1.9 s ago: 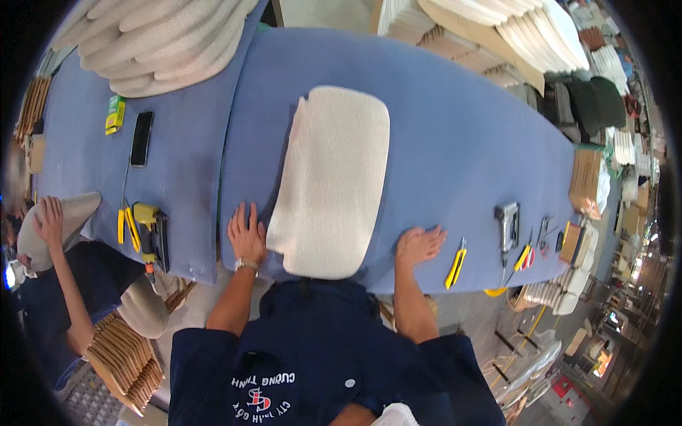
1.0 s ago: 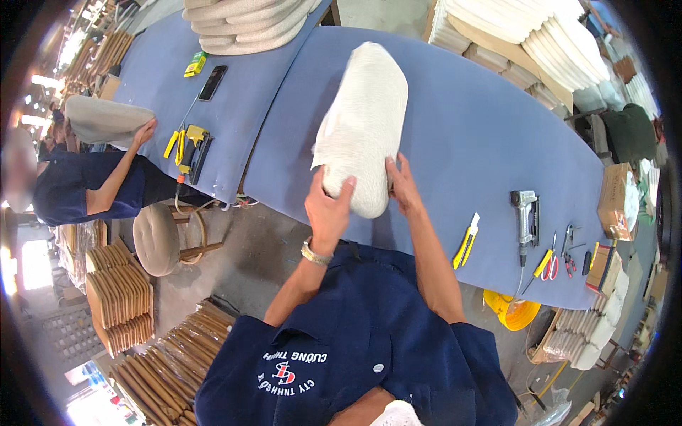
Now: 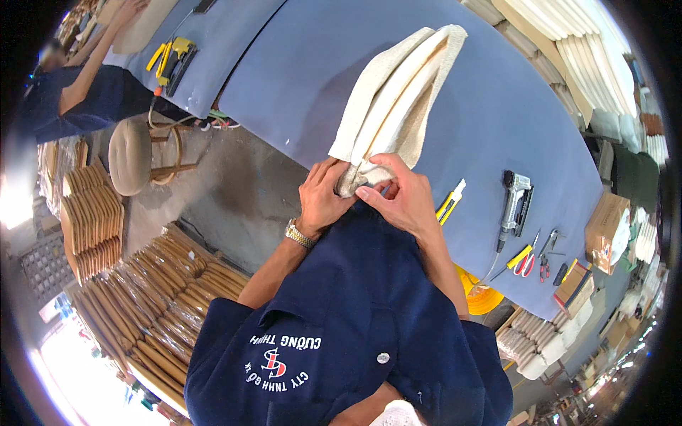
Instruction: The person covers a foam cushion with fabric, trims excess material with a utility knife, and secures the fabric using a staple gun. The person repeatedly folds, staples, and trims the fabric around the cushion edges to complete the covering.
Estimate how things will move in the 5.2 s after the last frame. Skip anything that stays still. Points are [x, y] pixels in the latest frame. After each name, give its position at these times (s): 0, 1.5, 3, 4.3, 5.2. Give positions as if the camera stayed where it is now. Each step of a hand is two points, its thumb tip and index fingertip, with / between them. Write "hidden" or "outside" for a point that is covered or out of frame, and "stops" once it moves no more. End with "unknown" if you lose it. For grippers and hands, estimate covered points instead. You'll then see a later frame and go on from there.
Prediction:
foam cushion with beige fabric cover: [396, 104] [354, 110] [376, 121] [395, 145] [393, 147]
yellow utility knife: [450, 203] [450, 203] [450, 203] [469, 137] [456, 130]
left hand: [358, 188]/[347, 162] [278, 114]/[297, 78] [372, 80]/[363, 90] [457, 86]/[451, 84] [456, 88]/[449, 86]
right hand: [362, 185]/[371, 165] [430, 156]/[466, 81] [416, 114]/[403, 115] [468, 113]/[469, 119] [458, 110]/[458, 113]

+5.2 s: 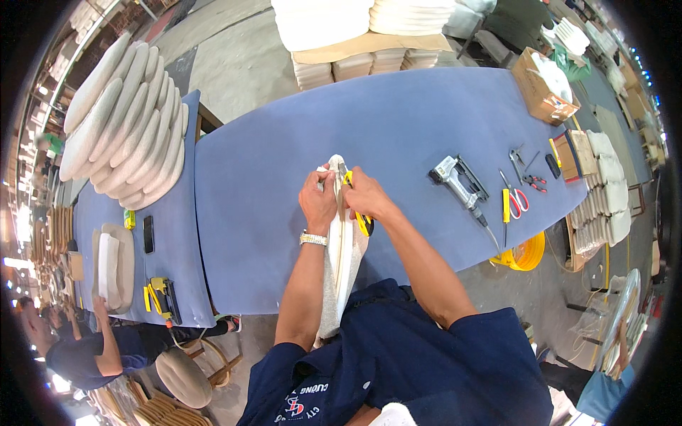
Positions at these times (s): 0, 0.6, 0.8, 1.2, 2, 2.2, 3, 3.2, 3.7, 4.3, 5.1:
yellow utility knife: [357, 202] [356, 202] [356, 202] [358, 202] [359, 204] [360, 203] [358, 203] [357, 204] [362, 206] [368, 205] [372, 201]
left hand: [332, 172]/[328, 176] [332, 172]/[328, 175] [329, 171]/[327, 169] [339, 170]/[333, 157] [334, 172]/[330, 175] [334, 171]/[330, 175] [334, 173]/[331, 175] [331, 173]/[331, 172] [336, 187]/[340, 175] [340, 202]/[335, 191] [337, 191]/[318, 170]

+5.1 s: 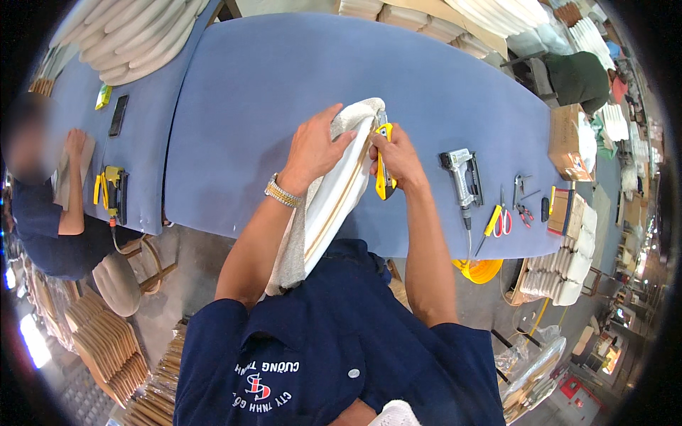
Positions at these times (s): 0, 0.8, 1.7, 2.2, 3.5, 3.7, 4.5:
foam cushion with beige fabric cover: [325, 197] [313, 200] [320, 197] [272, 168] [328, 195] stops
yellow utility knife: [384, 158] [385, 135] [385, 138] [396, 159] [399, 210] [395, 178] [359, 165]
left hand: [350, 130]/[339, 100] [285, 196]/[290, 191] [324, 199]/[308, 161] [249, 185]/[245, 167] [362, 128]/[365, 116] [362, 127]/[365, 115] [349, 117]/[348, 114]
right hand: [372, 135]/[377, 137] [367, 113]/[369, 117] [368, 114]/[369, 120] [393, 134]/[391, 137] [397, 192]/[398, 195] [390, 152]/[391, 154] [358, 142]/[363, 142]

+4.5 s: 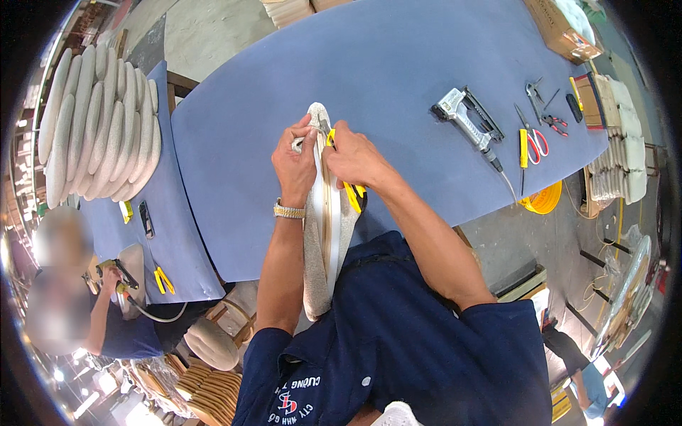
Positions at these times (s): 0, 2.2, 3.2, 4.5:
yellow utility knife: [344, 170] [342, 169] [352, 175] [413, 166]
left hand: [313, 131]/[311, 129] [308, 128]/[306, 133] [312, 120]/[311, 125] [313, 110]/[303, 97]
right hand: [330, 151]/[339, 146] [331, 151]/[338, 145] [341, 155]/[348, 144] [332, 124]/[334, 111]

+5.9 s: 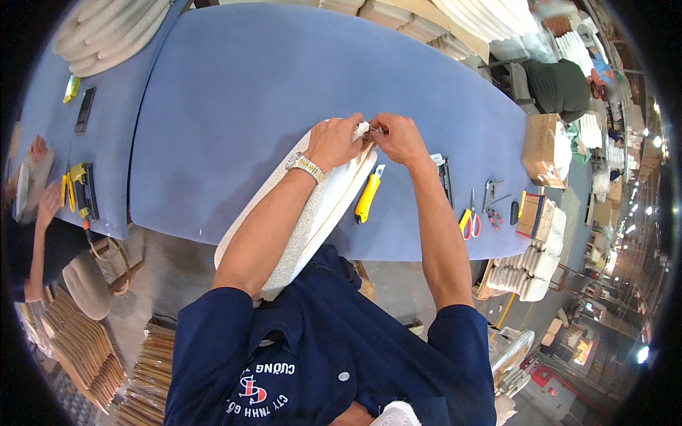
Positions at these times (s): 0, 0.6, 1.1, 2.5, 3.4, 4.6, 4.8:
foam cushion with beige fabric cover: [309, 211] [312, 218] [260, 179] [250, 200] [247, 177] [264, 163] [262, 161]
left hand: [359, 139]/[359, 125] [366, 138]/[362, 126] [214, 195]/[227, 199] [228, 258]/[210, 233] [208, 221]/[214, 223] [249, 254]/[223, 229] [260, 238]/[230, 211]
right hand: [369, 134]/[373, 128] [375, 136]/[379, 129] [318, 80]/[329, 80] [211, 207]/[209, 194] [343, 170]/[347, 167] [368, 161]/[362, 165] [308, 185]/[293, 189]

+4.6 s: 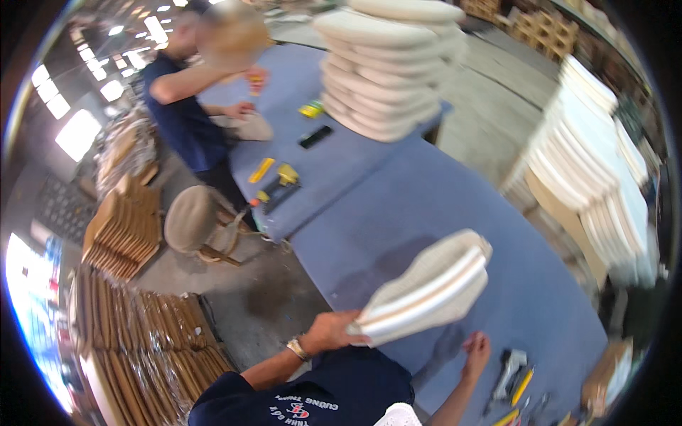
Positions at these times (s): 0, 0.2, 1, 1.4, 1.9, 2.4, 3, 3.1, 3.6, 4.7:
foam cushion with beige fabric cover: [424, 292] [432, 290] [476, 313] [455, 317] [407, 343] [411, 345] [404, 360] [408, 362] [400, 354] [410, 349]
left hand: [367, 339]/[361, 311] [393, 333]/[384, 304] [428, 377]/[453, 328] [392, 381]/[414, 338] [421, 379]/[465, 351] [411, 332]/[426, 325] [389, 364]/[402, 330] [410, 366]/[435, 331] [433, 368]/[472, 352] [436, 356]/[471, 345]
right hand: [479, 335]/[473, 336] [436, 326]/[423, 323] [467, 340]/[467, 328] [460, 330]/[470, 322] [437, 365]/[443, 340] [455, 376]/[470, 362] [442, 365]/[459, 362] [444, 372]/[453, 368] [452, 373]/[450, 372] [458, 350]/[451, 367]

